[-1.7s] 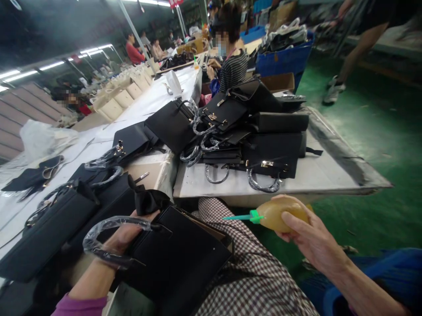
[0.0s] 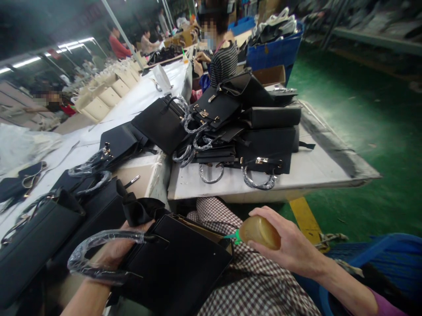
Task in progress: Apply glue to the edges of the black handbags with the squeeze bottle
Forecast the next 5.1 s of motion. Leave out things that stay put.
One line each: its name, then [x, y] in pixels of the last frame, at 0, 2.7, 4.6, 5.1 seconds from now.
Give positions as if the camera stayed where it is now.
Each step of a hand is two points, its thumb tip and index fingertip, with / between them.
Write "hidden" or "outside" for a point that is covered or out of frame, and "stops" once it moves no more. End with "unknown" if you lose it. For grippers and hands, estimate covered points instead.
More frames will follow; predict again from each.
black handbag with plastic-wrapped handles: [170, 263] [168, 310] [168, 290] [166, 279]
amber glue squeeze bottle with green nozzle: [258, 233] [250, 258] [215, 231] [242, 206]
right hand: [251, 239]/[250, 215] [248, 230]/[230, 244] [223, 206]/[212, 208] [250, 176]/[220, 189]

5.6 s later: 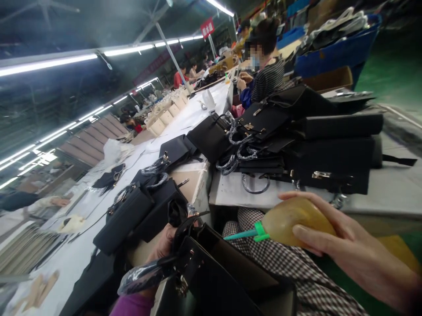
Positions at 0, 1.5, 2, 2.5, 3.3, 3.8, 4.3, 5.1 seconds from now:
black handbag with plastic-wrapped handles: [218, 281] [226, 266] [241, 254] [243, 258] [245, 263] [244, 266] [244, 268] [245, 264]
amber glue squeeze bottle with green nozzle: [295, 223] [271, 234] [303, 221] [313, 224] [316, 230] [335, 249] [350, 264] [345, 260]
left hand: [190, 228]/[187, 226] [203, 221]/[205, 212] [227, 224]/[225, 213] unknown
right hand: [297, 228]/[284, 201] [266, 247]/[265, 208] [290, 234]/[292, 195] [304, 234]/[298, 198] [306, 239]/[298, 204] [325, 259]/[309, 219] [341, 276]/[319, 234] [334, 274]/[314, 236]

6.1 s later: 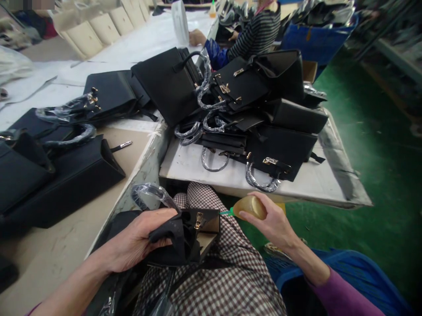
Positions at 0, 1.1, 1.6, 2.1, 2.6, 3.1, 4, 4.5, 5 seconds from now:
black handbag with plastic-wrapped handles: [168, 241] [166, 239] [164, 247] [162, 261] [162, 262] [162, 261] [161, 264] [161, 270] [148, 275]
amber glue squeeze bottle with green nozzle: [249, 208] [247, 210] [251, 214] [245, 226] [244, 228] [249, 224] [246, 251] [250, 266] [277, 250]
left hand: [179, 235]/[181, 241] [178, 236]/[183, 239] [177, 254]/[184, 253] [171, 268]/[176, 287] [171, 268]/[173, 289] [170, 271]/[173, 290] [173, 273]/[173, 287] [167, 291]/[169, 283] [148, 266]/[151, 260]
right hand: [241, 210]/[248, 196] [238, 214]/[243, 197] [245, 216]/[250, 203] [235, 230]/[239, 211] [237, 229]/[241, 214] [243, 220]/[247, 218] [240, 248]/[238, 241] [247, 258]/[238, 254] [284, 238]/[262, 242]

